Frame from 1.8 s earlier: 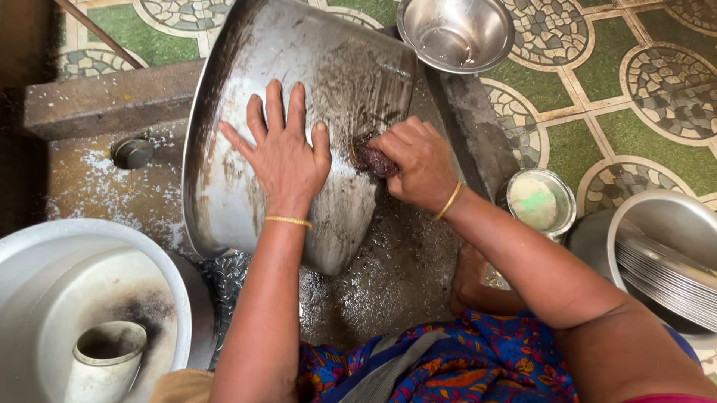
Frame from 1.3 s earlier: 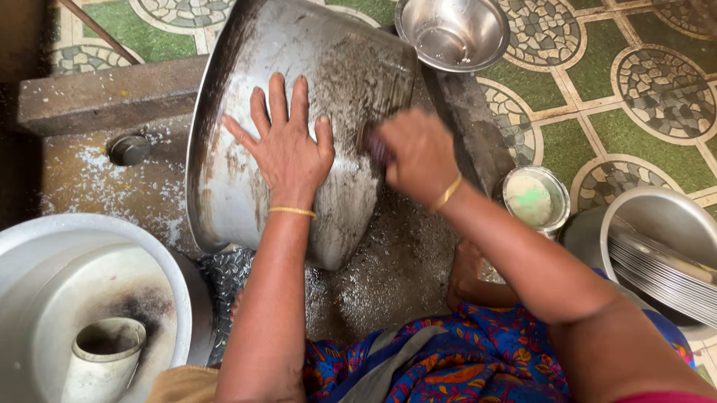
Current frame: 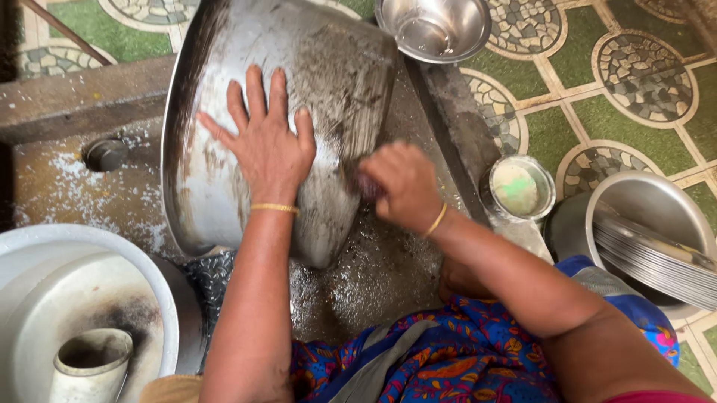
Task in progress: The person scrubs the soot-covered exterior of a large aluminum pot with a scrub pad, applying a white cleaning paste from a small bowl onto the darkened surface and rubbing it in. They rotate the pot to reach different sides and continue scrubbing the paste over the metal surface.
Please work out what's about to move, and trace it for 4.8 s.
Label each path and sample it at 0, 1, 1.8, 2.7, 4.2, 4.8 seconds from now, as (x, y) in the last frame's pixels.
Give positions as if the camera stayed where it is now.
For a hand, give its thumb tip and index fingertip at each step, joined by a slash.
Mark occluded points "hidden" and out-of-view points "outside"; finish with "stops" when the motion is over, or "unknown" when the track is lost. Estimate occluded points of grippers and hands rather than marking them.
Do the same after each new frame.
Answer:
large sooty aluminum pot: (274, 125) (278, 124) (285, 118) (287, 116) (285, 124) (284, 129)
maroon scrub pad: (365, 182) (316, 119) (310, 62) (283, 74) (352, 85) (293, 118)
left hand: (304, 116)/(276, 74) (290, 123)/(269, 81) (291, 106)/(278, 66) (281, 109)/(254, 65) (268, 129)/(253, 89) (261, 152)/(241, 111)
right hand: (386, 184)/(371, 164) (335, 120)/(316, 100) (325, 78)/(315, 52) (296, 77)/(289, 62) (359, 99)/(356, 74) (308, 136)/(297, 115)

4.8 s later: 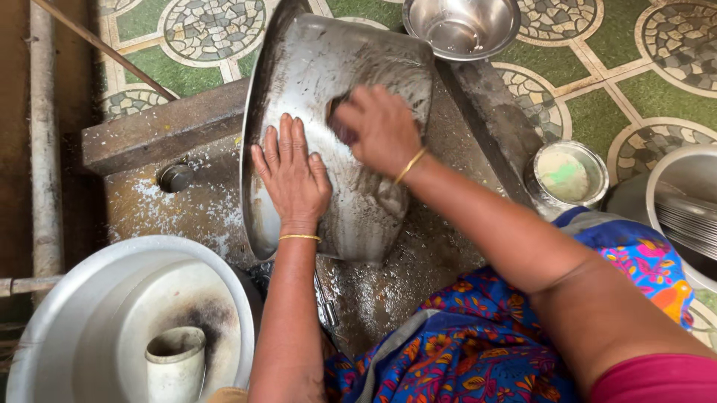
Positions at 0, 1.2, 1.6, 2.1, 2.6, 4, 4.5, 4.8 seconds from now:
large sooty aluminum pot: (334, 132) (310, 145) (309, 142) (319, 150) (323, 154) (329, 157) stops
maroon scrub pad: (342, 121) (335, 181) (338, 176) (355, 192) (402, 100) (407, 161) (403, 140) (389, 166)
left hand: (315, 155)/(295, 120) (293, 165)/(252, 144) (292, 159)/(251, 137) (305, 149)/(270, 129) (342, 145)/(309, 116) (351, 138)/(319, 106) stops
right hand: (355, 137)/(345, 118) (349, 189)/(342, 170) (350, 181)/(342, 166) (368, 200)/(355, 178) (398, 115)/(397, 99) (426, 161)/(411, 151) (418, 147)/(408, 138) (413, 166)/(398, 164)

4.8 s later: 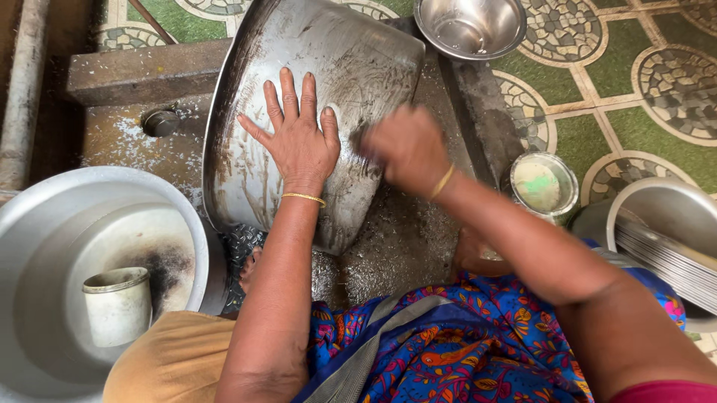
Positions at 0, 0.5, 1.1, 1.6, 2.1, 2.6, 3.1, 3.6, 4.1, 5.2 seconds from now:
maroon scrub pad: (365, 142) (365, 143) (412, 153) (417, 151) (441, 129) (424, 133) (450, 136) (446, 153) (446, 192) (424, 246)
steel wool scrubber: hidden hidden (392, 116) (391, 120) (403, 124) (391, 126) (404, 124) (401, 133) (396, 145) (381, 143)
left hand: (329, 111)/(308, 74) (324, 112)/(305, 77) (406, 138)/(389, 126) (376, 131)/(374, 110) (388, 132)/(389, 100) (403, 153)/(387, 109) (388, 132)/(382, 118) (374, 119)/(376, 113) (372, 116)/(375, 113) (346, 103)/(351, 101)
right hand: (388, 147)/(374, 141) (383, 149)/(367, 136) (420, 109)/(402, 110) (436, 111)/(422, 106) (457, 86)/(445, 83) (437, 87)/(418, 89) (443, 89)/(432, 91) (433, 112)/(431, 117) (432, 160)/(428, 159) (425, 225)/(431, 225)

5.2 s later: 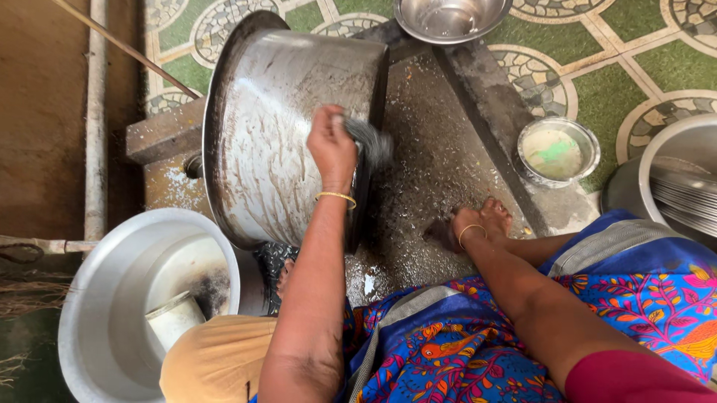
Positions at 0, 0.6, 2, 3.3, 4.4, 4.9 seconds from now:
maroon scrub pad: (444, 233) (455, 252) stops
steel wool scrubber: (370, 140) (362, 107) hidden (526, 167) (413, 26) (360, 49)
left hand: (329, 111)/(333, 108) (328, 113)/(330, 108) (293, 128)/(271, 101) (254, 134)/(232, 110) (285, 115)/(258, 92) (292, 116)/(266, 91)
right hand: (446, 212)/(453, 211) (425, 160)/(430, 173) (341, 108)/(340, 88) (518, 165)/(528, 146) (431, 39)/(422, 33) (359, 59)/(348, 45)

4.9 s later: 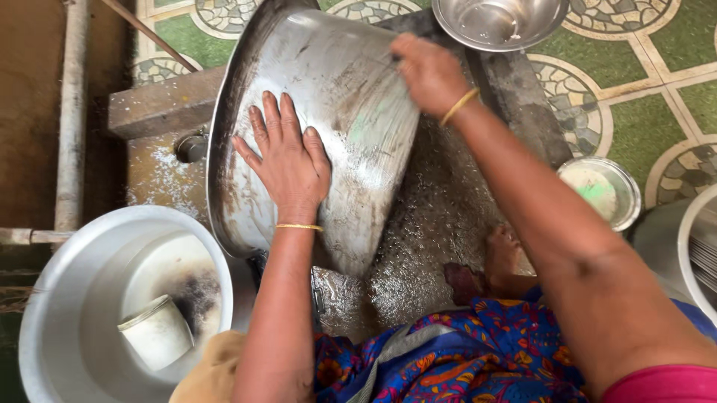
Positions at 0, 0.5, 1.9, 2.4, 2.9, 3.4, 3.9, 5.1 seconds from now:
large sooty aluminum pot: (311, 134) (310, 127) (309, 136) (316, 140) (317, 134) (319, 135) (316, 131) (322, 117)
steel wool scrubber: (398, 56) (388, 48) (375, 52) hidden hidden hidden hidden hidden
left hand: (311, 128)/(282, 94) (309, 117)/(283, 79) (302, 129)/(277, 90) (306, 124)/(277, 83) (307, 123)/(285, 85) (306, 131)/(283, 93) (291, 122)/(257, 84) (310, 96)/(282, 64)
right hand: (395, 68)/(384, 49) (390, 57)/(390, 42) (368, 60)/(372, 56) (354, 93)/(358, 89) (347, 107)/(356, 103) (333, 69)/(332, 63) (330, 135)/(300, 117) (373, 198)/(369, 198)

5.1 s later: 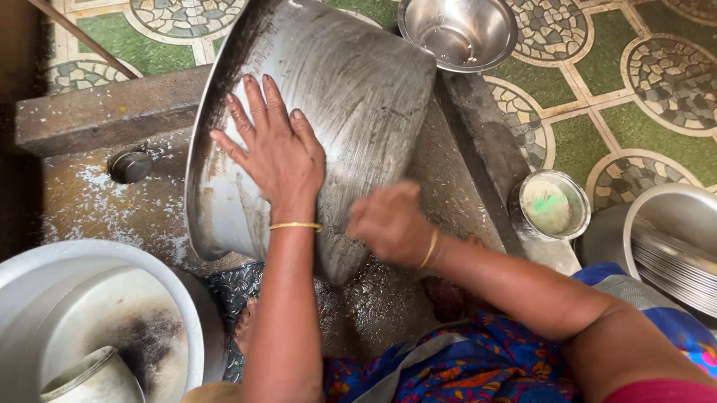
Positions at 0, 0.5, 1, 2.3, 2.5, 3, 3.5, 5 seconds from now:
large sooty aluminum pot: (308, 134) (307, 128) (302, 138) (289, 149) (291, 159) (294, 162) (290, 166) (298, 157)
steel wool scrubber: hidden hidden (368, 107) (376, 96) (366, 159) (394, 118) hidden (369, 65)
left hand: (297, 113)/(263, 78) (288, 111)/(254, 78) (281, 136)/(246, 101) (255, 188)/(214, 156) (286, 183)/(235, 153) (308, 182)/(269, 143) (306, 187)/(267, 148) (291, 152)/(272, 112)
right hand: (366, 219)/(361, 218) (371, 205)/(366, 204) (364, 118)/(376, 115) (390, 107)/(382, 102) (372, 174)/(373, 171) (397, 121)/(394, 126) (352, 125)/(349, 124) (375, 85)/(363, 61)

